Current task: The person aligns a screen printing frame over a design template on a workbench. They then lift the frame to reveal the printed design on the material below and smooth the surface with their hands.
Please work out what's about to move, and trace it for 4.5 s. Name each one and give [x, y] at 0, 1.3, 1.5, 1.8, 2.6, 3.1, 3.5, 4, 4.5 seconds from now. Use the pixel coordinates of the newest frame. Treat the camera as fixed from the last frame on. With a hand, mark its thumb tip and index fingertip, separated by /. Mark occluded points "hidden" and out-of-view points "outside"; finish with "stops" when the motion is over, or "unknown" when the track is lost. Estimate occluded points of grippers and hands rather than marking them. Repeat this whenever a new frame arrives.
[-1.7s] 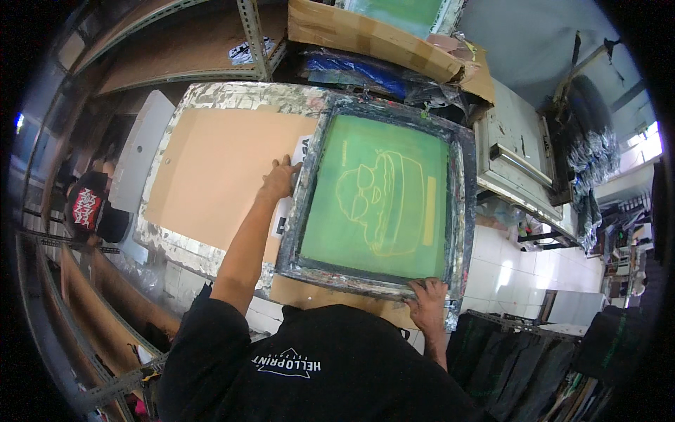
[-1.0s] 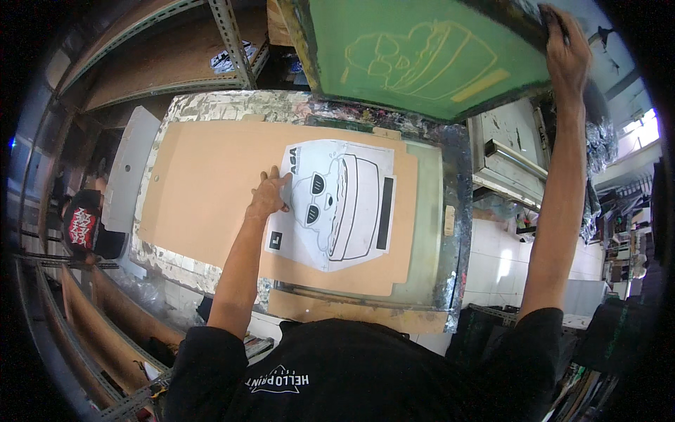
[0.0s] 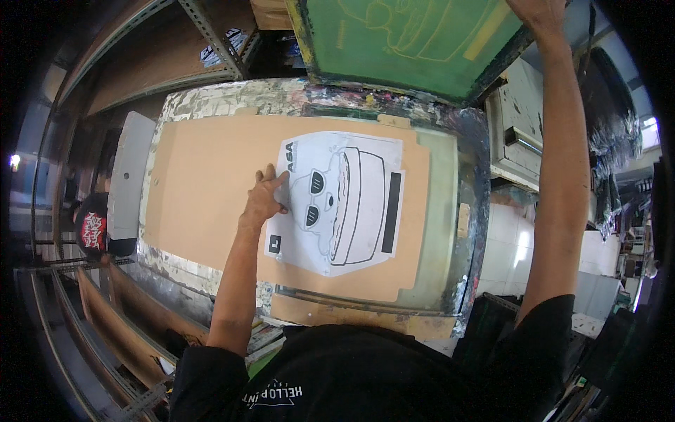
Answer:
large brown cardboard sheet: [274, 203] [278, 203] [283, 198] stops
left hand: [282, 214]/[286, 174] [285, 204]/[285, 172] [352, 175]/[349, 146] [386, 182]/[392, 146] stops

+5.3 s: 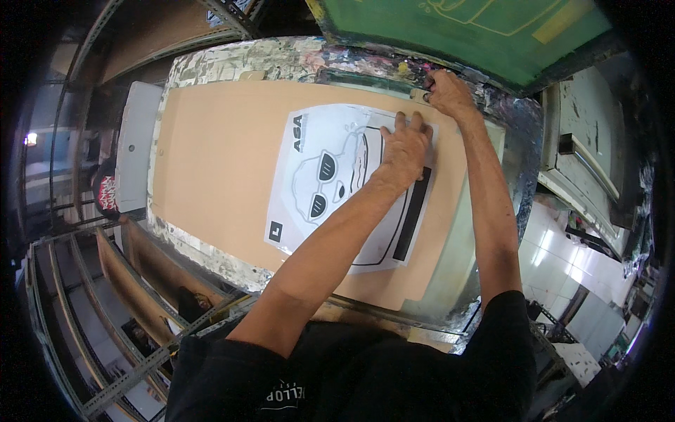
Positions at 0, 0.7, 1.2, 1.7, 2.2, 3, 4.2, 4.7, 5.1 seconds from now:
small cardboard guide tab: [422, 96] [428, 95] [433, 96] [431, 95] [436, 97] [442, 89] [418, 96] stops
right hand: [430, 98]/[425, 83] [428, 96]/[422, 90] [434, 99]/[426, 90] [437, 97]/[428, 89] [445, 104]/[435, 94] [450, 95]/[443, 76] [427, 99]/[426, 88] [418, 102]/[427, 92] [425, 100]/[431, 92]

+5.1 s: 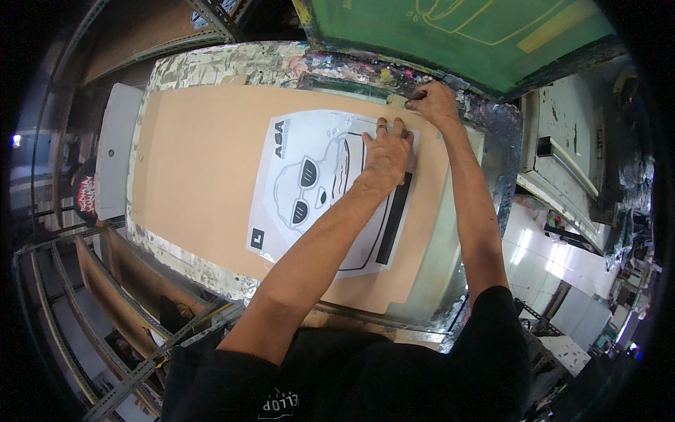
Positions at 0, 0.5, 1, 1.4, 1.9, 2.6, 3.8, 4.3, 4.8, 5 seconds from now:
green screen printing frame: [448, 30] [448, 30] [448, 30] [448, 30] [448, 30] [448, 30] [386, 246] [381, 206] stops
white paper design template: [327, 191] [327, 193] [328, 192] [329, 193] [328, 193] [331, 189] hidden [262, 187] stops
left hand: [398, 180]/[408, 135] [397, 180]/[407, 136] [398, 180]/[408, 134] [398, 180]/[408, 135] [397, 180]/[407, 135] [398, 177]/[408, 135] [221, 248]/[207, 232] [262, 290]/[236, 260] [263, 282]/[252, 264] [263, 282]/[251, 263]
right hand: [406, 107]/[411, 99] [409, 110]/[418, 100] [404, 107]/[413, 93] [399, 106]/[401, 89] [415, 114]/[428, 104] [440, 141]/[455, 126] [418, 357]/[434, 344] [394, 318]/[405, 304] [394, 320]/[409, 293] [394, 319]/[414, 283]

